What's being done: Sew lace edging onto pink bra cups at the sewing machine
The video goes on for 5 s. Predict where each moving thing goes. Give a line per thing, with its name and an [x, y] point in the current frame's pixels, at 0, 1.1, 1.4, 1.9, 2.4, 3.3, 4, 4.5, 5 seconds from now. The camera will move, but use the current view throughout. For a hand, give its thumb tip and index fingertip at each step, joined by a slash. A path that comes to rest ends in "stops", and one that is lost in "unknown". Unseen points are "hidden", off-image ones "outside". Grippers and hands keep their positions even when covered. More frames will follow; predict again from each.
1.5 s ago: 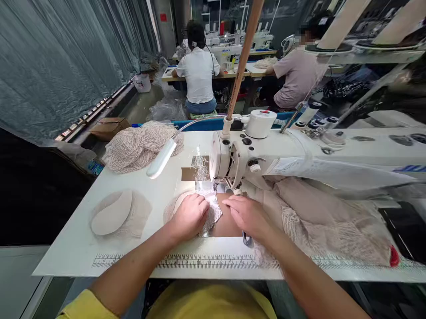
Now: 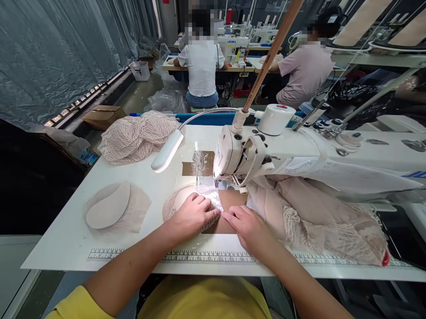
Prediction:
pink bra cup with lace: [190, 206] [190, 206] [190, 205] [189, 190] [190, 185] [193, 197] [196, 210] [197, 199] [198, 192]
left hand: [210, 215]/[219, 211] [207, 212]/[217, 206] [206, 211]/[216, 204] [206, 196]/[215, 189] [208, 197]/[217, 193] [202, 190]/[198, 192] [211, 200]/[216, 193] [206, 197]/[217, 190] [209, 195]/[216, 190]
right hand: [242, 223]/[224, 220] [241, 221]/[224, 218] [240, 220]/[225, 218] [231, 206]/[221, 203] [230, 202]/[219, 196] [229, 197]/[218, 191] stops

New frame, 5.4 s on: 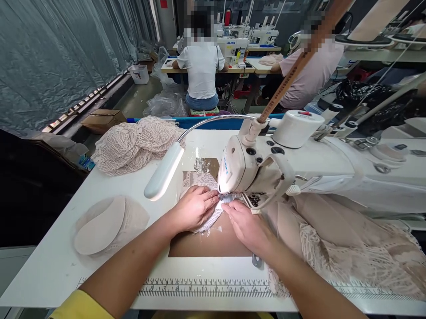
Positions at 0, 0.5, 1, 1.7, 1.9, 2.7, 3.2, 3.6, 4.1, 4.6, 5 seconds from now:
left hand: [216, 208]/[221, 199] [214, 216]/[220, 208] [216, 215]/[222, 208] [212, 221]/[213, 220] [217, 219]/[216, 221] [217, 223]/[216, 220] [217, 234]/[217, 225] [217, 230]/[220, 222] [219, 225]/[223, 217] [219, 214]/[224, 206] [216, 214]/[221, 205]
right hand: [233, 214]/[220, 207] [234, 211]/[222, 203] [234, 216]/[221, 206] [230, 215]/[222, 204] [224, 215]/[220, 212] [231, 223]/[223, 223] [235, 219]/[223, 219] [237, 222]/[224, 220] [233, 223]/[221, 220] [236, 219]/[223, 216] [238, 216]/[222, 206]

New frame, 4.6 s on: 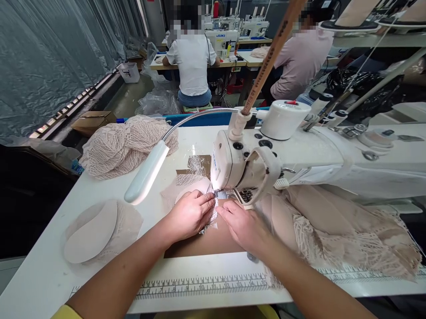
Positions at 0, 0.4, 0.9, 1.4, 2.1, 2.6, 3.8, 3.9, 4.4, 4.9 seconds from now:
pink bra cup with lace: [190, 198] [189, 197] [189, 194] [184, 184] [173, 181] [172, 177] stops
pink bra cup with lace: [99, 231] [99, 231] [99, 231] [99, 231] [99, 231] [108, 250] [212, 237] [212, 234] [208, 234] [201, 227]
left hand: [213, 212]/[218, 202] [210, 211]/[215, 203] [210, 213]/[216, 206] [204, 201]/[210, 193] [187, 199]/[185, 176] [91, 251]/[80, 264] [210, 209]/[214, 211] [216, 220]/[218, 218] [214, 223]/[215, 201] [207, 218]/[217, 199]
right hand: [231, 215]/[218, 213] [232, 212]/[217, 203] [231, 214]/[217, 208] [227, 211]/[216, 203] [224, 213]/[217, 208] [226, 214]/[218, 209] [227, 217]/[222, 218] [226, 218]/[221, 217] [223, 219]/[218, 204] [222, 215]/[218, 200]

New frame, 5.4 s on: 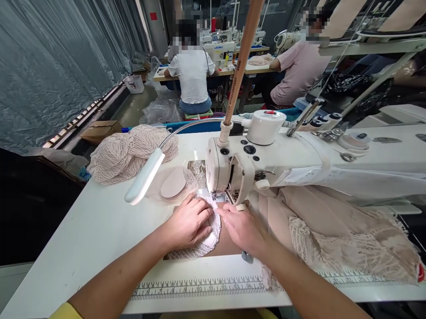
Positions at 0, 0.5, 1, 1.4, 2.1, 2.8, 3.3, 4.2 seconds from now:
pink bra cup with lace: [195, 227] [192, 222] [191, 221] [193, 218] [195, 208] [191, 204] stops
left hand: [211, 228]/[214, 214] [205, 217]/[211, 207] [205, 219]/[217, 212] [204, 215]/[216, 206] [205, 210]/[215, 203] [202, 215]/[214, 211] [207, 217]/[215, 207] [210, 220]/[214, 203]
right hand: [227, 215]/[215, 212] [227, 215]/[213, 207] [226, 212]/[214, 206] [226, 211]/[214, 204] [225, 212]/[214, 206] [228, 218]/[213, 211] [227, 212]/[216, 208] [226, 223]/[215, 222]

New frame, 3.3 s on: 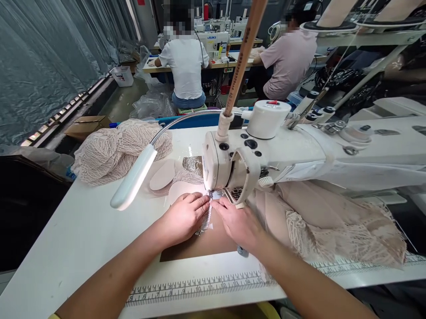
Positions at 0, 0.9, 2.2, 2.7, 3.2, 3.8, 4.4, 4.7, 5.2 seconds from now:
pink bra cup with lace: [188, 202] [188, 200] [185, 192] [188, 214] [187, 214] [186, 210] [183, 201] [183, 194] [176, 191]
left hand: [204, 215]/[212, 204] [208, 218]/[211, 200] [204, 204]/[209, 196] [205, 221]/[200, 212] [210, 227]/[214, 214] [209, 219]/[213, 207] [202, 207]/[208, 196] [198, 200]/[201, 194] [201, 202]/[198, 184]
right hand: [225, 209]/[213, 205] [224, 220]/[212, 220] [224, 209]/[213, 206] [227, 208]/[216, 204] [225, 226]/[227, 234] [228, 224]/[219, 225] [227, 217]/[215, 213] [225, 213]/[211, 203] [225, 211]/[212, 202]

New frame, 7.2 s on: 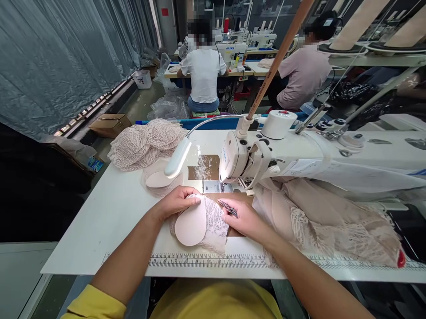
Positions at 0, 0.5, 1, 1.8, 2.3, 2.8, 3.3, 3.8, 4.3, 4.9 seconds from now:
pink bra cup with lace: [198, 223] [205, 232] [204, 233] [203, 234] [206, 235] [208, 232] [206, 232] [205, 230] [204, 234] [205, 236]
dark metal thread snips: [229, 209] [227, 204] [220, 199] [220, 208] [220, 206] [224, 205] [222, 205] [222, 201] [218, 207] [218, 207]
left hand: [202, 200]/[200, 202] [209, 207]/[208, 207] [210, 212]/[208, 211] [213, 212]/[214, 215] [209, 217]/[213, 214] [195, 211]/[201, 202] [209, 214]/[212, 204] [213, 209]/[213, 212] [213, 213]/[202, 219] [210, 214]/[207, 217]
right hand: [224, 213]/[217, 208] [218, 215]/[218, 211] [218, 202]/[214, 202] [215, 211]/[212, 210] [212, 210]/[210, 210] [217, 209]/[214, 210] [215, 208]/[214, 211] [223, 204]/[218, 202] [214, 211]/[210, 210] [215, 212]/[210, 210]

